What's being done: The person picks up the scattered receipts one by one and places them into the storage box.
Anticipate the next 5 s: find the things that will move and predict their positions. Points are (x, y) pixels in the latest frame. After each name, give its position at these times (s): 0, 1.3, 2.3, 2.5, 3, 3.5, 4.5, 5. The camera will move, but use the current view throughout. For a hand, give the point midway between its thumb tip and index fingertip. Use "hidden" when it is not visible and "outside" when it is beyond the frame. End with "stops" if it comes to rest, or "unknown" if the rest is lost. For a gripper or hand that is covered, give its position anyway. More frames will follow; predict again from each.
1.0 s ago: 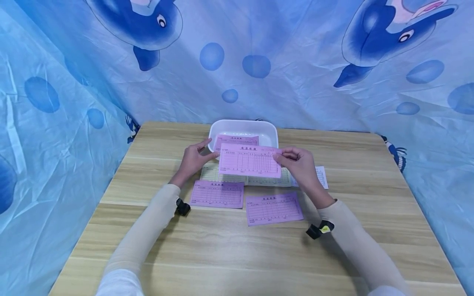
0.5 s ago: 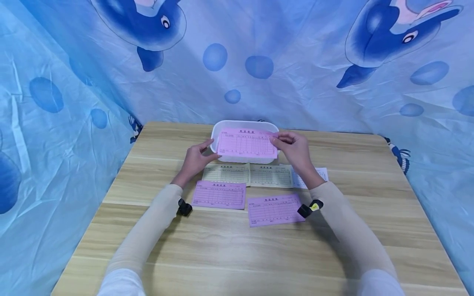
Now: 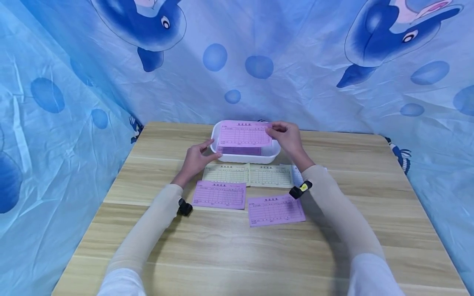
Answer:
pink paper receipt: (246, 134) (239, 142) stops
right hand: (263, 126) (253, 132) (268, 136) (272, 147) (285, 173) (295, 190) (294, 200) (294, 200)

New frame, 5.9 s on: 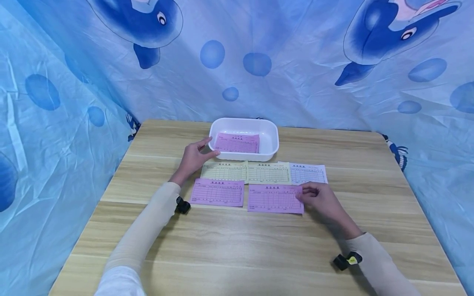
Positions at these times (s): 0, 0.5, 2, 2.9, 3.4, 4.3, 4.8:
pink paper receipt: (276, 199) (278, 191) (265, 136) (245, 128) (241, 133) (237, 140) (238, 144)
right hand: (295, 196) (299, 187) (287, 131) (261, 122) (256, 128) (251, 132) (260, 124)

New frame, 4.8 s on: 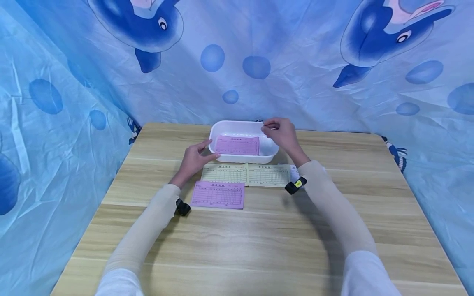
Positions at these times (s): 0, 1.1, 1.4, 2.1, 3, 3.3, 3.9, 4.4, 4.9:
right hand: (259, 126) (247, 176) (243, 186) (239, 192) (236, 192) (235, 192) (237, 194) (240, 190) (245, 188)

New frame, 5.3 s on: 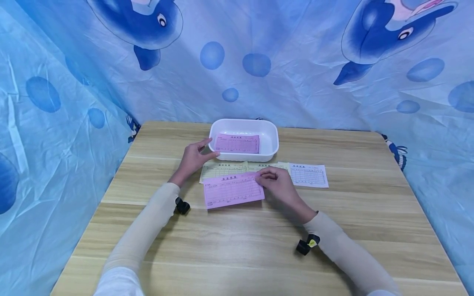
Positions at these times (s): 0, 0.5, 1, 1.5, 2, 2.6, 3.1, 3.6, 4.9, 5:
pink paper receipt: (233, 190) (239, 172) (245, 144) (246, 128) (242, 128) (238, 135) (237, 139) (236, 143) stops
right hand: (253, 178) (260, 160) (266, 135) (266, 121) (259, 121) (253, 127) (251, 131) (251, 131) (247, 153) (246, 158)

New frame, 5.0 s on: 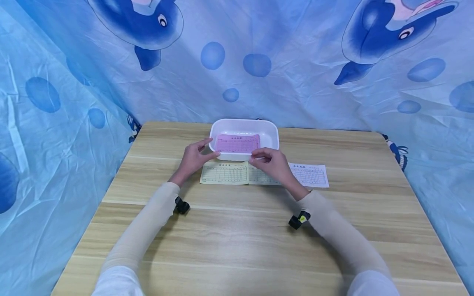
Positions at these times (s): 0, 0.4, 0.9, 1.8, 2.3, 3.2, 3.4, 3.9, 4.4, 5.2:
yellow paper receipt: (224, 173) (224, 173) (225, 173) (226, 174) (233, 174) (241, 153) (242, 145) (243, 133) (242, 125) (239, 134)
right hand: (246, 158) (245, 168) (242, 168) (244, 168) (251, 168) (264, 148) (263, 141) (264, 126) (261, 118) (254, 127)

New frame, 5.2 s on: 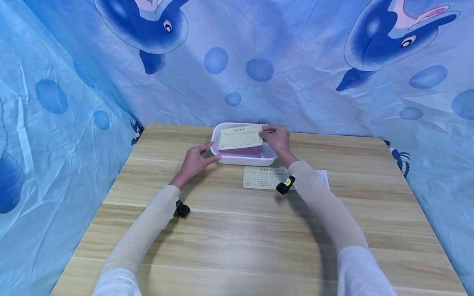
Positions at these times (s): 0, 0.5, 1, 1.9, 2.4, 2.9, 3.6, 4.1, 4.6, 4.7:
yellow paper receipt: (241, 137) (238, 144) (239, 148) stops
right hand: (256, 130) (251, 136) (258, 130) (286, 141) (289, 161) (288, 169) (285, 173) (285, 172) (286, 168) (287, 168)

